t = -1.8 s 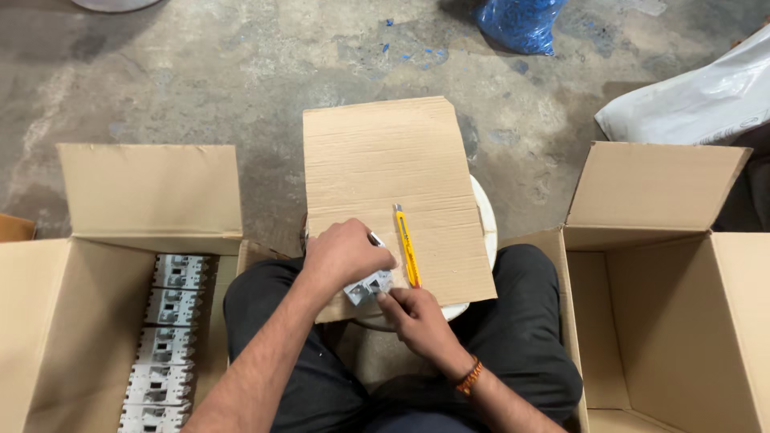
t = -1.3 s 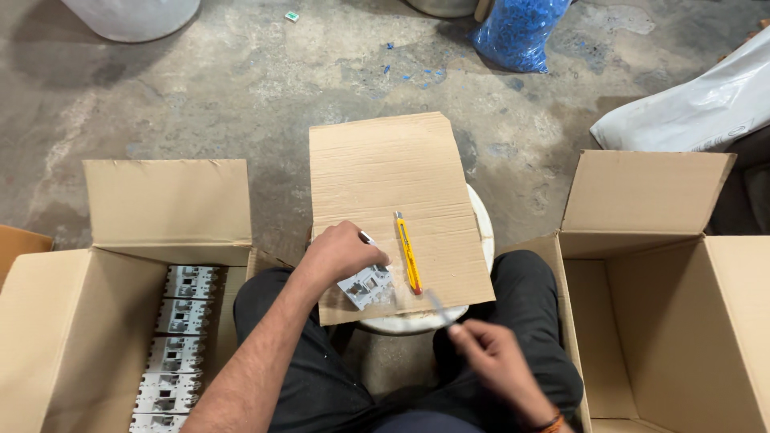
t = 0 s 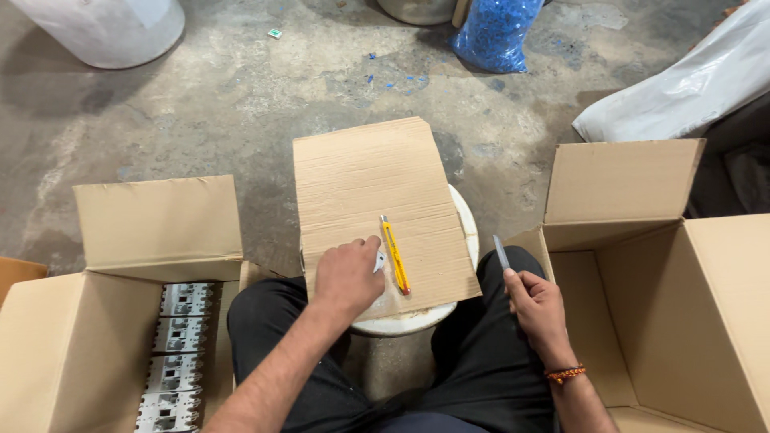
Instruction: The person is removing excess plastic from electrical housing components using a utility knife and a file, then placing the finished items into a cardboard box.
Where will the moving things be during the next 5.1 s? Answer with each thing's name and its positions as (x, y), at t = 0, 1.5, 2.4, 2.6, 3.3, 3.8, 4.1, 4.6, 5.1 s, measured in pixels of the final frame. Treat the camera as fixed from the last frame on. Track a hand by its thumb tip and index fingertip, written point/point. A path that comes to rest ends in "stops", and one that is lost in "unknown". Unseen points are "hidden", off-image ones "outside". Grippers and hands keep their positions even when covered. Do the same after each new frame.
grey plastic breaker housing: (375, 263) (361, 286) (364, 275) (365, 272) (364, 276) (361, 279) (359, 282) (363, 288) (376, 365)
metal file with wooden handle: (507, 267) (405, 325) (390, 313) (372, 294) (382, 304) (367, 299) (404, 351) (430, 273) (420, 271)
left hand: (383, 270)/(374, 248) (385, 272)/(367, 266) (383, 268)/(372, 259) (377, 266)/(370, 260) (377, 267)/(368, 259) (374, 269)/(363, 266) (375, 269)/(363, 261) (378, 284)/(365, 272) (383, 356)/(383, 338)
right hand: (508, 272)/(508, 297) (413, 335)/(429, 352) (394, 312)/(407, 334) (374, 292)/(387, 312) (385, 305)/(401, 326) (374, 296)/(390, 316) (410, 356)/(434, 371) (433, 285)/(442, 291) (411, 358)/(395, 330)

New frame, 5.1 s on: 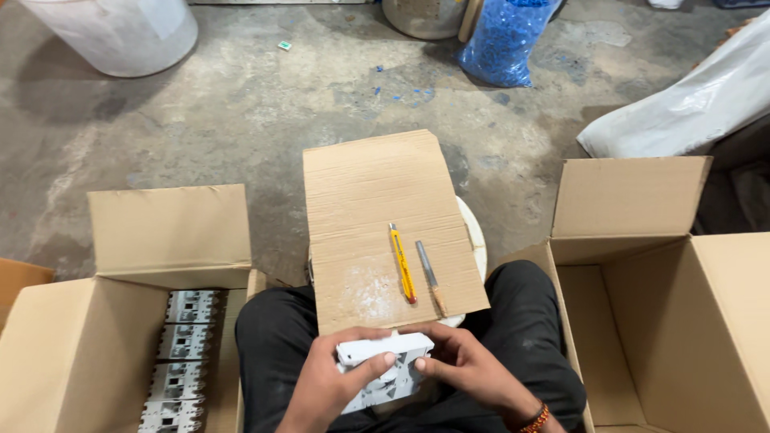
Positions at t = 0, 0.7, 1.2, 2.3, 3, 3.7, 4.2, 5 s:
grey plastic breaker housing: (383, 370) (331, 383) (330, 391) (349, 336) (304, 379) (296, 387) (317, 395) (290, 380)
yellow utility knife: (402, 263) (402, 263) (399, 259) (446, 337) (415, 356) (417, 356) (428, 356) (437, 340)
left hand: (391, 361)/(390, 343) (328, 376)/(337, 357) outside/(322, 353) (321, 378)/(268, 327) (326, 410)/(304, 351) (324, 432)/(308, 337) outside/(327, 346) (323, 419)/(301, 339)
right hand: (418, 364)/(402, 336) (385, 419)/(362, 387) (389, 260)/(406, 260) (392, 350)/(387, 341) (412, 367)/(396, 350) (392, 364)/(392, 343) (389, 365)/(389, 362) (407, 352)/(404, 352)

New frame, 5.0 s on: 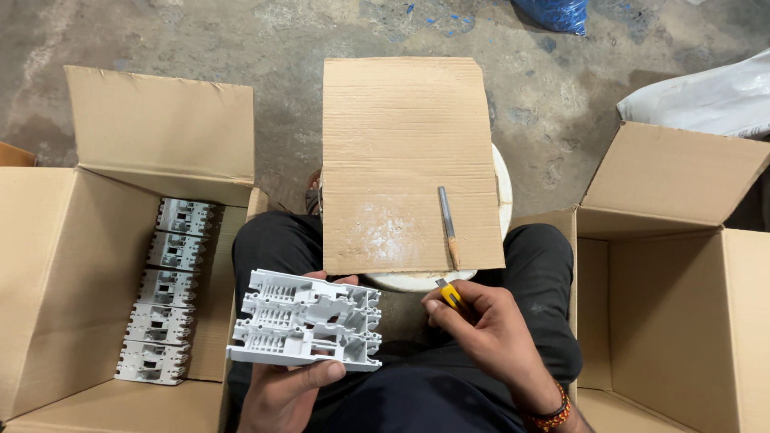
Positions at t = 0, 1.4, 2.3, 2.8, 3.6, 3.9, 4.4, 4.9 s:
grey plastic breaker housing: (308, 320) (350, 365) (349, 373) (344, 367) (361, 381) (369, 381) (375, 384) (368, 378)
yellow utility knife: (454, 298) (393, 350) (392, 360) (428, 358) (394, 356) (401, 356) (408, 367) (404, 361)
left hand: (343, 367)/(321, 277) (389, 399)/(365, 302) (394, 399)/(373, 306) (392, 400)/(364, 289) (336, 338)/(384, 381) (343, 331)/(385, 381) (351, 332)/(392, 378) (345, 326)/(392, 372)
right hand: (433, 309)/(428, 308) (415, 368)/(410, 344) (420, 369)/(415, 349) (453, 370)/(452, 346) (429, 373)/(396, 346) (427, 369)/(398, 343) (426, 374)/(402, 351) (426, 366)/(404, 344)

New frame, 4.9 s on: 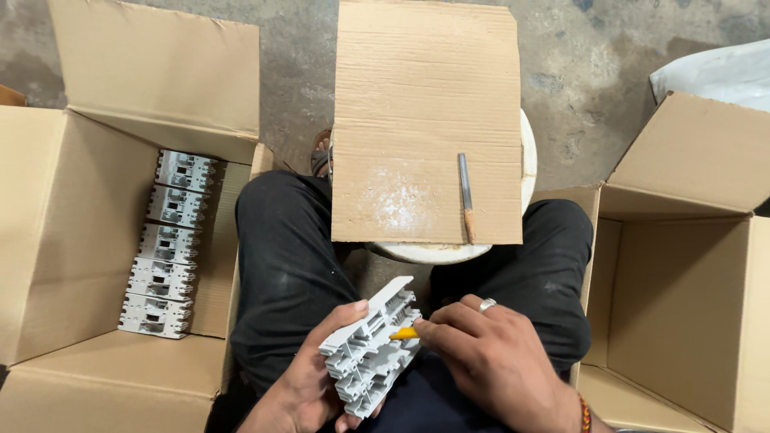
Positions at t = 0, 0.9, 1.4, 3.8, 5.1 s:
grey plastic breaker housing: (371, 348) (339, 306) (333, 284) (661, 308) (661, 308)
grey plastic breaker housing: (185, 171) (185, 171) (185, 171) (185, 171) (144, 163)
yellow utility knife: (408, 333) (455, 294) (452, 198) stops
left hand: (355, 300)/(402, 351) (347, 361)/(362, 273) (352, 310)/(347, 263) (386, 190)/(374, 192) (170, 180)/(158, 158)
right hand: (442, 350)/(420, 325) (466, 288)/(454, 280) (470, 228)/(494, 187) (703, 276)/(705, 276) unknown

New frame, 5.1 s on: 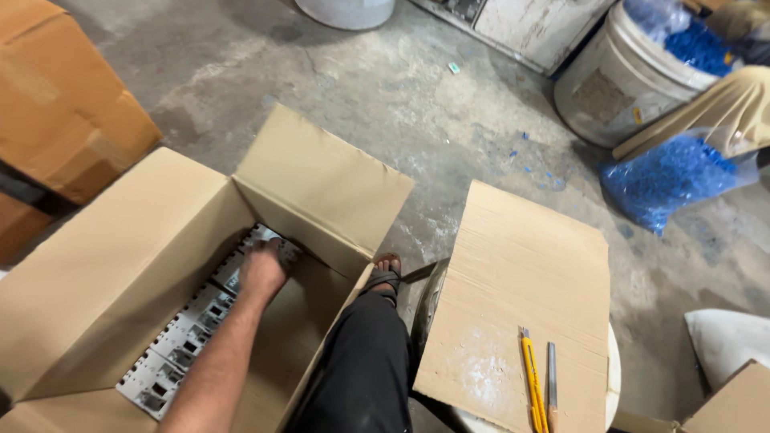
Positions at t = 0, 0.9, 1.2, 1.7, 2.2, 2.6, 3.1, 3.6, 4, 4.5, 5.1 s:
grey plastic breaker housing: (267, 247) (291, 266) outside outside outside outside outside outside outside outside outside
left hand: (276, 264)/(275, 243) (279, 263)/(270, 243) outside/(486, 414) outside outside outside outside outside outside outside outside

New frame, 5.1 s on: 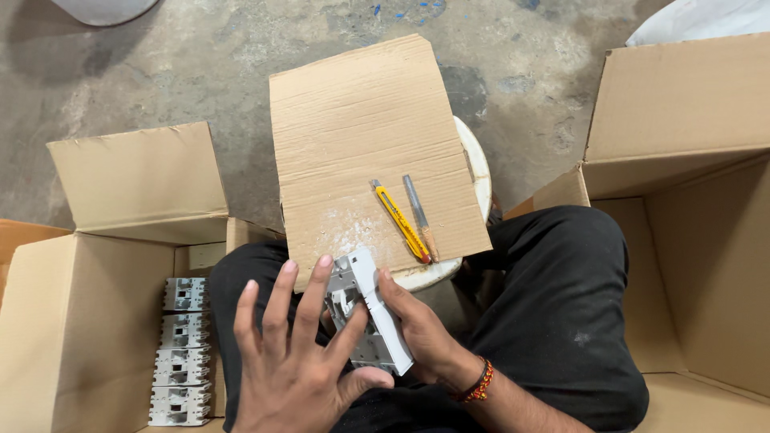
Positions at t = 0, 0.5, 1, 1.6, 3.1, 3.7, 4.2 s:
grey plastic breaker housing: (367, 315) (363, 314) (370, 303) (346, 312) (303, 329) (296, 348) (312, 329)
left hand: (391, 376)/(357, 306) (386, 386)/(359, 314) (342, 357)/(310, 321) (304, 335)/(322, 316) (233, 323)/(258, 318) (263, 318)/(296, 309) (282, 314)/(295, 299)
right hand: (388, 273)/(341, 287) (383, 271)/(342, 290) (396, 258)/(338, 279) (399, 287)/(365, 271) (361, 333)/(345, 278) (348, 356)/(329, 284) (421, 214)/(434, 212)

